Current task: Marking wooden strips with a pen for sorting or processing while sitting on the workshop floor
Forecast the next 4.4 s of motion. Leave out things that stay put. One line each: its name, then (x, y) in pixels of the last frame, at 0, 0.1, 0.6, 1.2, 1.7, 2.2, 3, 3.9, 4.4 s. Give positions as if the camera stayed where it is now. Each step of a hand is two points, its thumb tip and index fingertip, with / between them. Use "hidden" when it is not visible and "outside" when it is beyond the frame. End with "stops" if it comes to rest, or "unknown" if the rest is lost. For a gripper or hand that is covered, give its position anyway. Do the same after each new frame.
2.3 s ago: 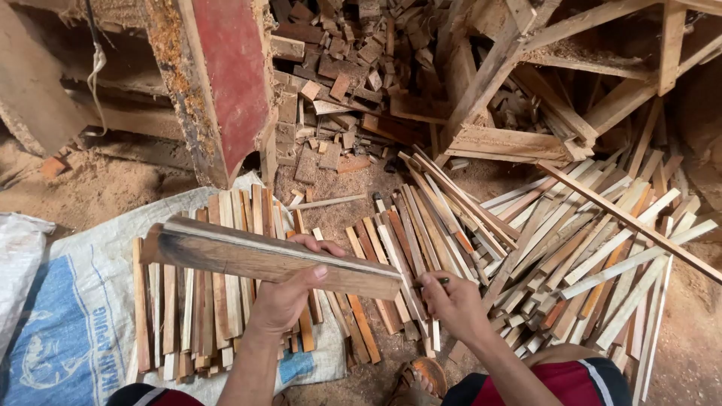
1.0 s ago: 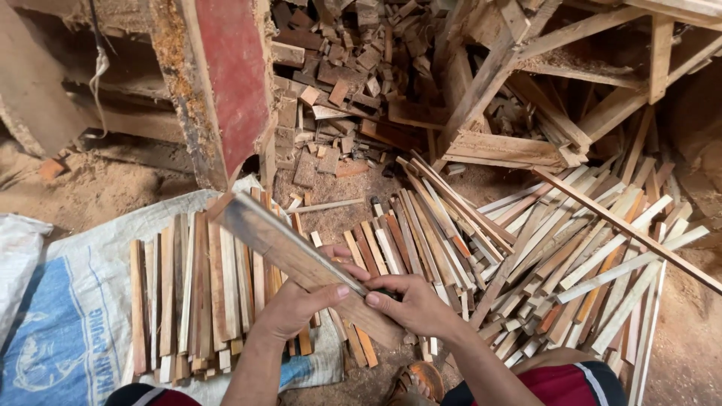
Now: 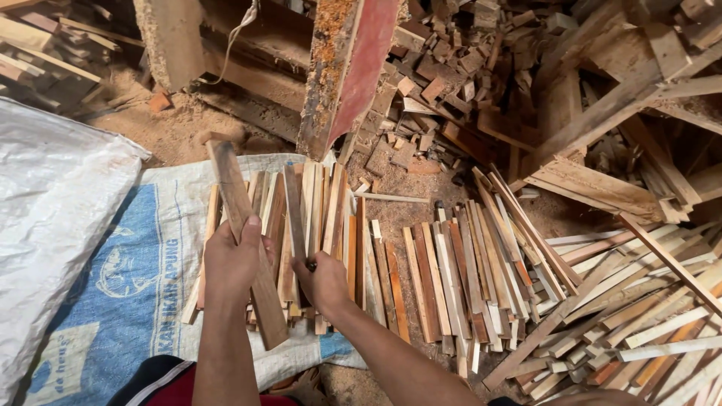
wide wooden template board with end stop: (248, 242) (248, 244) (347, 253) (434, 284) (442, 279) (430, 276) (471, 250) (402, 257) (394, 260)
dark green pen: (309, 264) (304, 261) (396, 277) (502, 299) (506, 291) (475, 314) (478, 307) (472, 290) (469, 294)
thin gray-brown wooden strip: (296, 220) (281, 232) hidden hidden hidden hidden hidden hidden hidden
cream-white wooden strip: hidden hidden hidden hidden (507, 261) (420, 237) (381, 218) (401, 236) (411, 246)
left hand: (248, 220)/(253, 229) (242, 214)/(252, 232) (339, 235)/(345, 234) (438, 282)/(415, 258) (445, 272)/(417, 225) (434, 267)/(439, 261) (410, 252)/(414, 239) (451, 303)/(454, 274) (435, 294)/(439, 264)
right hand: (286, 267)/(299, 274) (282, 260)/(293, 265) (387, 272)/(388, 266) (471, 302)/(492, 299) (498, 283)/(501, 289) (456, 308)/(451, 300) (458, 304)/(473, 291) (439, 321)/(458, 291) (440, 324)/(452, 295)

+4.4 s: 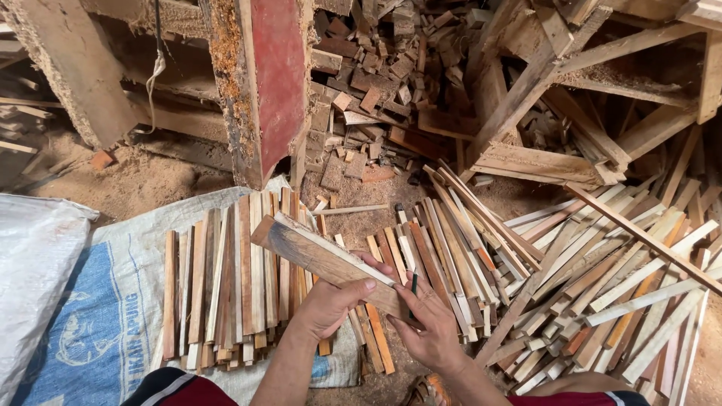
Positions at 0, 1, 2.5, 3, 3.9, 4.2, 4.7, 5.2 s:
wide wooden template board with end stop: (333, 265) (311, 266) (331, 276) (238, 284) (315, 252) (384, 254) (440, 250) (475, 216)
dark green pen: (414, 284) (437, 297) (398, 302) (300, 292) (360, 300) (413, 287) (472, 272) hidden
cream-white wooden strip: (335, 248) (321, 252) (339, 248) (265, 248) (273, 253) stops
left hand: (372, 291)/(373, 261) (352, 285)/(352, 262) (344, 271)/(343, 269) (243, 259)/(242, 261) (312, 251)/(322, 243) (369, 293)/(367, 267) (390, 287)/(390, 275) (389, 288)/(392, 280)
right hand: (392, 319)/(397, 288) (435, 295)/(421, 296) (382, 303)/(375, 305) (283, 292)/(284, 297) (332, 323)/(350, 281) (395, 303)/(407, 282) (451, 291)/(462, 272) (452, 269)/(469, 256)

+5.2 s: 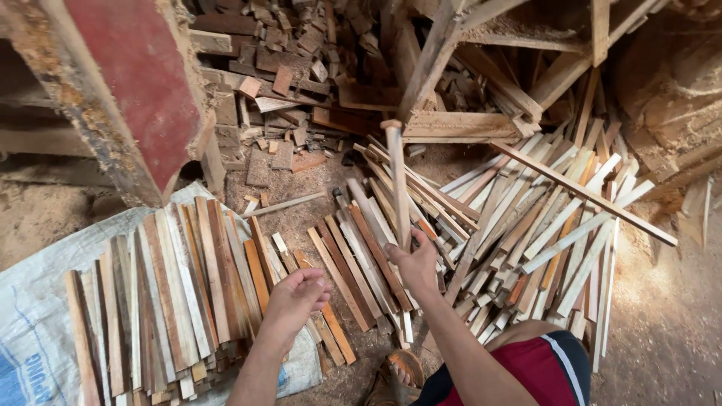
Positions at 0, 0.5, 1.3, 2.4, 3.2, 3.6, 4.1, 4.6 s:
wide wooden template board with end stop: (399, 192) (361, 230) (274, 290) (263, 300) (198, 302) (257, 297) (193, 304) (254, 300)
dark green pen: hidden hidden (356, 285) (285, 289) (381, 274) (296, 286) (385, 277) (324, 291)
pinkish-white wooden strip: (379, 242) (281, 264) (281, 265) (264, 269) (216, 273) (261, 264) (213, 274) (273, 278)
left hand: (321, 287)/(325, 276) (291, 279)/(293, 260) (319, 312)/(316, 281) (333, 318)/(335, 309) (234, 299)/(225, 276) (332, 315)/(332, 296) (235, 302)/(226, 279) (267, 302)/(257, 281)
right hand: (385, 250)/(400, 233) (362, 295)/(362, 271) (338, 326)/(338, 293) (280, 298)/(259, 287) (374, 274)/(366, 278) (293, 290)/(270, 281) (378, 277)/(368, 279) (304, 293)/(299, 291)

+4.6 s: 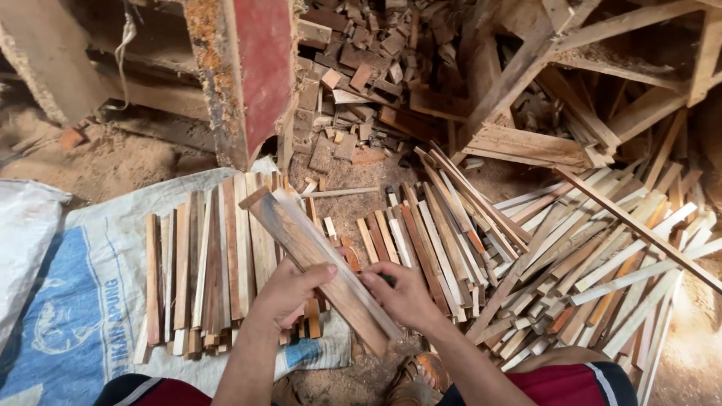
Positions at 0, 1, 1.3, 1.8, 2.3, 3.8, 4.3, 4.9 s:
wide wooden template board with end stop: (322, 271) (258, 266) (307, 256) (389, 279) (386, 275) (363, 229) (345, 254) (346, 261)
dark green pen: (385, 277) (305, 267) (369, 268) (448, 270) hidden hidden (420, 272) (408, 261)
pinkish-white wooden strip: (333, 257) (266, 248) stops
tan wooden strip: hidden hidden hidden (444, 239) (443, 210) (345, 236) (348, 237) (353, 244)
left hand: (336, 274)/(324, 255) (264, 248)/(254, 242) (309, 250)/(306, 238) (390, 270)/(360, 235) (385, 263)/(388, 238) (388, 273)/(388, 249) (384, 275)/(383, 248) (407, 301)/(394, 270)
right hand: (366, 275)/(361, 273) (293, 266)/(291, 269) (361, 269)/(359, 264) (442, 269)/(452, 271) (458, 243)/(455, 250) (402, 292)/(416, 262) (398, 305)/(406, 275) (412, 267)/(392, 252)

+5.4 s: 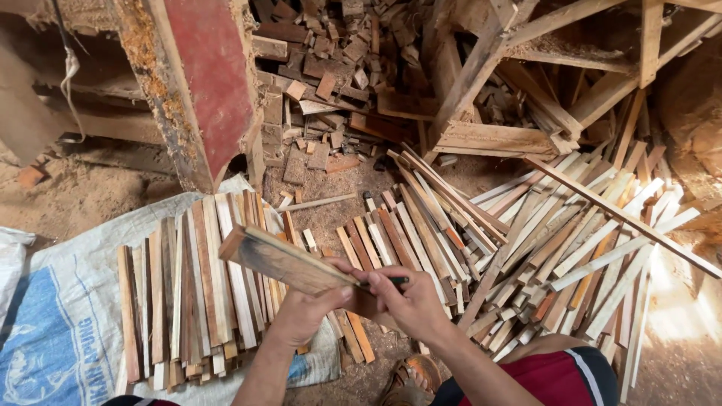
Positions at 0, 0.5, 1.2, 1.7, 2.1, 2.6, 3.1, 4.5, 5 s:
wide wooden template board with end stop: (299, 271) (270, 269) (313, 275) (299, 268) (265, 276) (185, 286) (266, 267) (348, 266) (329, 254)
dark green pen: (386, 281) (400, 275) (350, 252) (390, 280) (355, 286) (259, 290) (330, 295) (396, 273) (388, 297)
tan wooden strip: (305, 255) (275, 252) (305, 244) (301, 251) (300, 244) (230, 253) hidden hidden hidden
orange and pale pink wooden strip: hidden hidden hidden hidden hidden hidden hidden (356, 249) (338, 247)
left hand: (351, 294)/(351, 269) (312, 280)/(306, 255) (378, 314)/(370, 308) (335, 286)/(337, 244) (280, 271)/(266, 248) (201, 272)/(190, 270) (271, 258)/(269, 248) (357, 255)/(355, 250) (345, 269)/(345, 251)
right hand: (371, 282)/(360, 281) (387, 274)/(375, 279) (336, 253)/(321, 252) (375, 287)/(367, 271) (338, 286)/(333, 287) (240, 295)/(249, 296) (309, 305)/(312, 289) (376, 279)/(379, 269) (375, 298)/(366, 284)

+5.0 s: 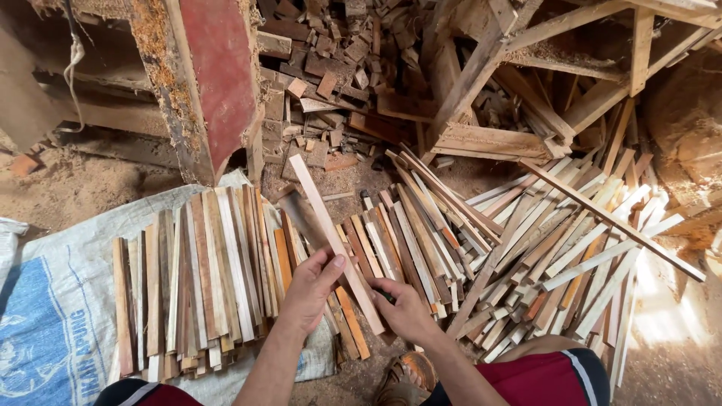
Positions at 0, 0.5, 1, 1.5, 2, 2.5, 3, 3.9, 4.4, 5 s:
wide wooden template board with end stop: (327, 250) (364, 235) (355, 237) (383, 224) (384, 240) (384, 233) (373, 225) (382, 215) (351, 229) (306, 260)
dark green pen: (384, 295) (390, 292) (396, 289) (411, 268) (407, 273) hidden hidden hidden (394, 261) (381, 280)
orange and pale pink wooden strip: (336, 244) (324, 251) (325, 253) (294, 249) (328, 244) (321, 257) (320, 255) (331, 254) (319, 256) (315, 248)
left hand: (343, 265)/(343, 248) (341, 265)/(331, 247) (337, 271)/(340, 255) (309, 245)/(302, 246) (331, 265)/(318, 244) (340, 273)/(337, 251) (338, 255)/(330, 263) (344, 267)/(335, 255) (345, 271)/(336, 261) (353, 291)/(349, 258)
right hand: (370, 296)/(362, 281) (376, 291)/(389, 265) (376, 295)/(379, 270) (390, 274)/(400, 256) (390, 277)/(401, 261) (388, 278)/(402, 256) (381, 286)/(394, 255) (390, 280)/(408, 252) (373, 291)/(386, 259) (359, 315)/(367, 281)

